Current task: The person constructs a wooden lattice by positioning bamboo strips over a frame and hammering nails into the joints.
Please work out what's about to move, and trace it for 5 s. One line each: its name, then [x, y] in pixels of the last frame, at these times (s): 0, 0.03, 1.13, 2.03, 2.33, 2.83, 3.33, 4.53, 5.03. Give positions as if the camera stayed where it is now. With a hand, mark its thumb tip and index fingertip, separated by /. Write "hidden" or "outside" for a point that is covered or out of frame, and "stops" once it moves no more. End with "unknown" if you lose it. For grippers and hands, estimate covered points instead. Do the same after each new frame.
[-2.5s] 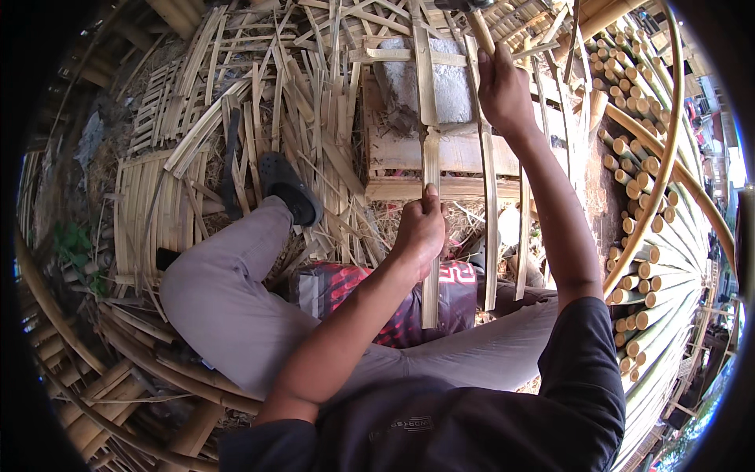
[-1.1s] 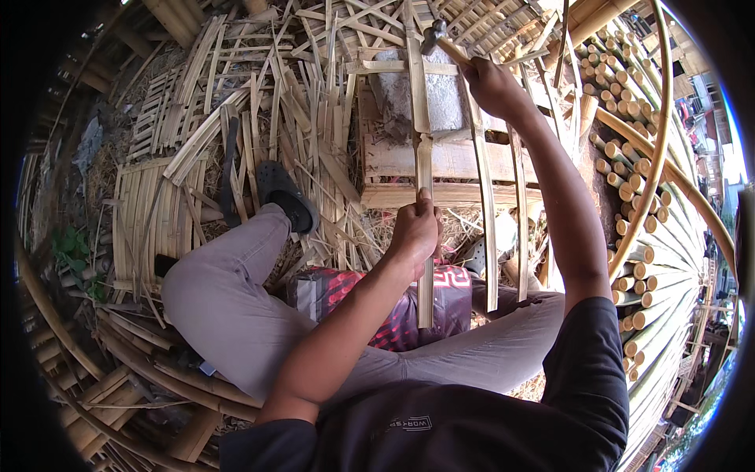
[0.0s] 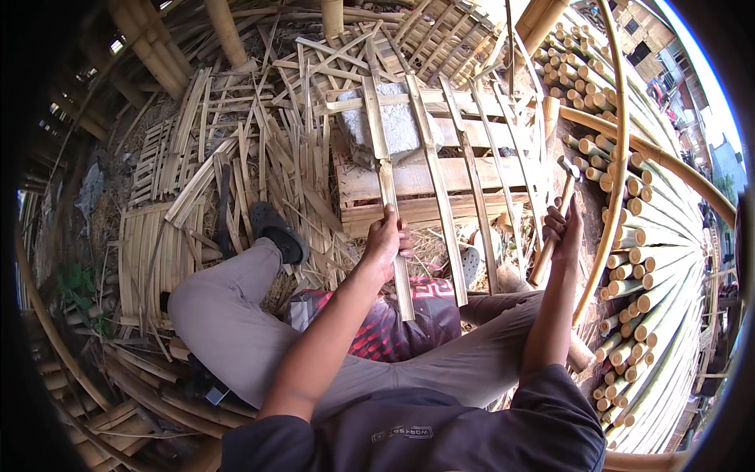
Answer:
hammer with wooden handle: [563, 210] [567, 211] [514, 182] [406, 104] [400, 71] [403, 103] [400, 92] [406, 98] [572, 223]
left hand: [389, 203]/[402, 226] [389, 203]/[402, 226] [366, 168]/[366, 197] [407, 199]/[409, 208] [405, 198]/[408, 207] [404, 197]/[408, 207] [406, 199]/[407, 206] [402, 200]/[408, 210] [365, 178]/[365, 195]
right hand: [572, 196]/[562, 204] [575, 198]/[565, 207] [513, 177]/[505, 184] [407, 109]/[414, 113] [400, 90]/[407, 90] [403, 109]/[409, 119] [402, 102]/[414, 111] [408, 109]/[419, 112] [587, 209]/[574, 212]

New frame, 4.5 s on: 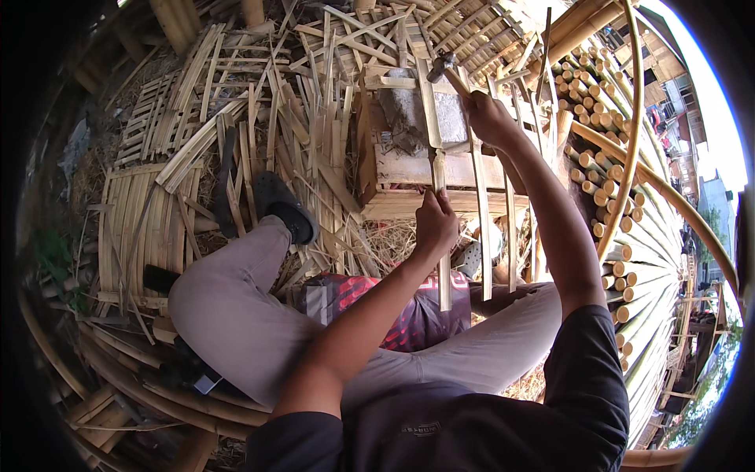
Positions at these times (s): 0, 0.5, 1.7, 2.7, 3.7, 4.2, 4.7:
hammer with wooden handle: [461, 90] [587, 234] [570, 238] [574, 263] [565, 231] [567, 177] [532, 138]
left hand: [441, 190]/[443, 200] [407, 161]/[396, 178] [247, 193]/[234, 189] [382, 68]/[355, 77] [374, 67]/[358, 78] [375, 69]/[359, 81] [366, 55]/[352, 75]
right hand: [463, 101]/[469, 106] [601, 224]/[590, 225] [585, 233]/[576, 228] [589, 251]/[577, 249] [571, 226]/[561, 216] [561, 180]/[553, 175] [539, 142]/[539, 149]

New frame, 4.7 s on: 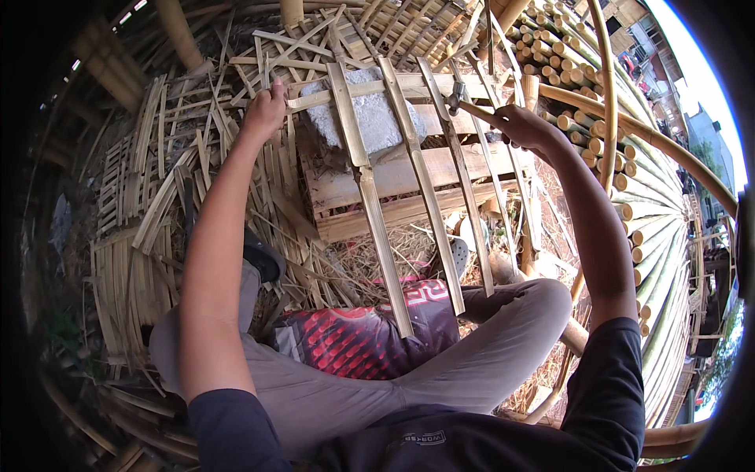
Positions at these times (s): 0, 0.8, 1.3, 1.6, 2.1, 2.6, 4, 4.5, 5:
hammer with wooden handle: [486, 116] [342, 167] [281, 207] [285, 179] [278, 179] [273, 175] [255, 124] [259, 116] [268, 164]
left hand: [278, 79]/[275, 102] [343, 138]/[349, 151] [284, 174]/[276, 189] [294, 161]/[282, 171] [291, 160]/[277, 169] [283, 153]/[271, 162] [263, 78]/[264, 92] [274, 79]/[267, 89] [254, 123]/[272, 140]
right hand: [495, 119]/[498, 126] [381, 217]/[408, 180] [379, 276]/[391, 243] [379, 274]/[383, 247] [380, 276]/[384, 245] [376, 279]/[380, 247] [424, 232]/[428, 220] [415, 235]/[411, 228] [420, 234]/[417, 222]

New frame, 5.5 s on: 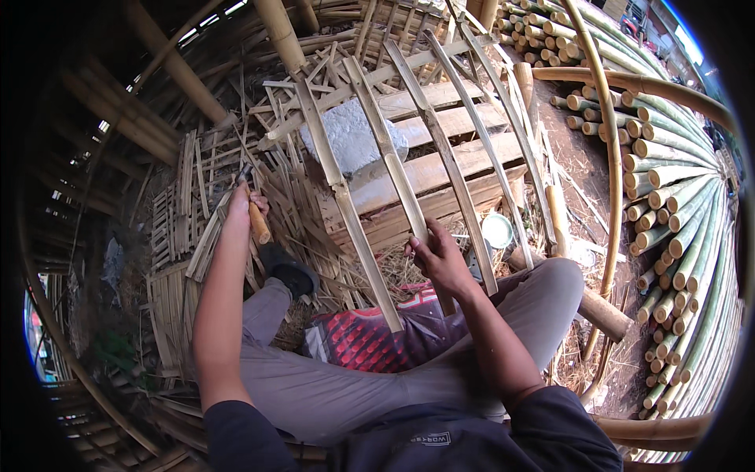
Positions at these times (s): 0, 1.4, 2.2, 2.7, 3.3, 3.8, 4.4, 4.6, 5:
hammer with wooden handle: [252, 206] [237, 232] [238, 236] [237, 239] [298, 251] [377, 303] [388, 312] [385, 299] [306, 234]
bamboo lattice panel: [441, 142] [472, 155] [475, 166] [475, 168] [470, 162] stops
left hand: [242, 177]/[248, 195] [234, 199]/[231, 222] [240, 205]/[234, 228] [242, 208]/[236, 228] [304, 224]/[299, 236] [365, 282]/[366, 290] [384, 294]/[383, 304] [392, 280]/[379, 289] [320, 225]/[312, 234]
right hand: [412, 238]/[414, 224] [447, 231]/[449, 219] [447, 229]/[446, 225] [447, 229]/[446, 225] [445, 230]/[450, 215] [446, 228]/[445, 223] stops

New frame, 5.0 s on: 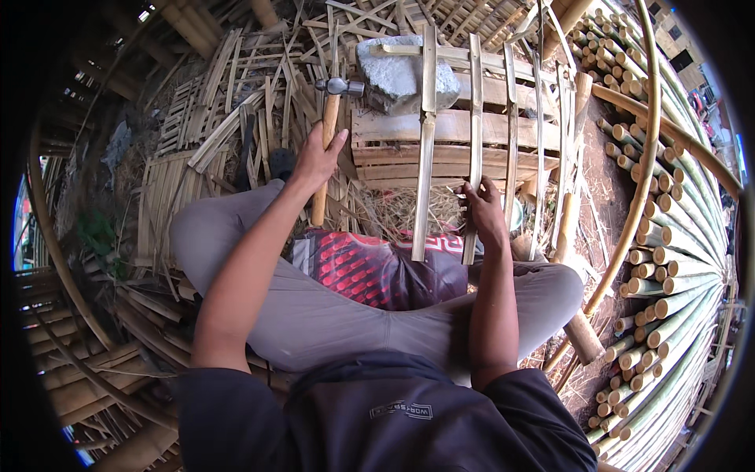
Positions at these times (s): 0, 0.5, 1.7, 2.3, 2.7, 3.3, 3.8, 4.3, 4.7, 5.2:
hammer with wooden handle: [327, 144] [324, 262] [340, 264] stops
bamboo lattice panel: [513, 130] [511, 124] [511, 128] [509, 128] [510, 127] [511, 128] [515, 121] [515, 114] [514, 114] [520, 117]
left hand: [347, 136]/[335, 144] [343, 275]/[335, 268] [341, 240]/[339, 231] [332, 240]/[333, 228] [335, 239]/[331, 226] [337, 240]/[329, 226] [330, 165]/[333, 162] [294, 180]/[292, 183] [318, 196]/[315, 202] [319, 187]/[321, 195]
right hand: [467, 183]/[468, 178] [467, 185]/[467, 183] [464, 188]/[470, 181] [462, 187]/[472, 184] [461, 188]/[465, 190] [463, 185]/[466, 189] [470, 187]/[471, 186] [480, 197]/[482, 196] [475, 198]/[484, 193] [484, 202]/[498, 194]

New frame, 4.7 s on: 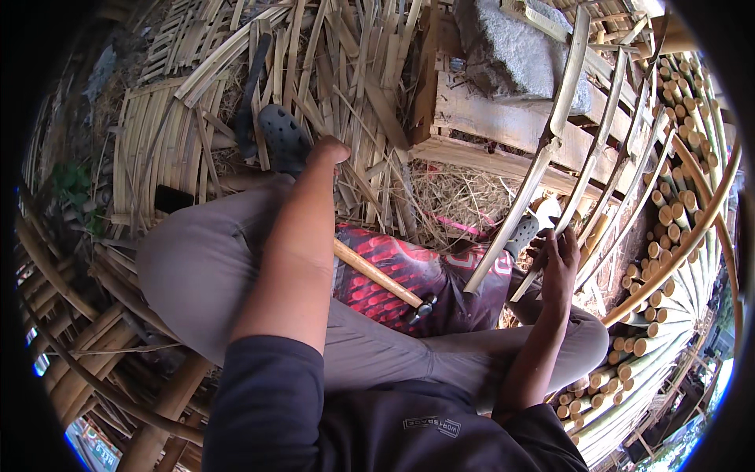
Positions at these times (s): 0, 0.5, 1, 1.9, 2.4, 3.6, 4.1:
bamboo lattice panel: [623, 160] [622, 160] [623, 157] [624, 163] [622, 167] [612, 168] [612, 172]
narrow bamboo strip: hidden hidden hidden hidden [355, 140] [488, 129] [481, 135]
left hand: [343, 150]/[337, 157] [345, 139]/[346, 149] [341, 138]/[333, 137] [378, 128]/[365, 126] [364, 118]/[361, 120] [465, 174]/[463, 171] [466, 185]/[459, 182]
right hand: [549, 233]/[554, 223] [552, 234]/[564, 224] [548, 233]/[559, 227] [551, 234]/[552, 228] [546, 229]/[546, 222] [534, 211]/[531, 215] [537, 214]/[534, 212]

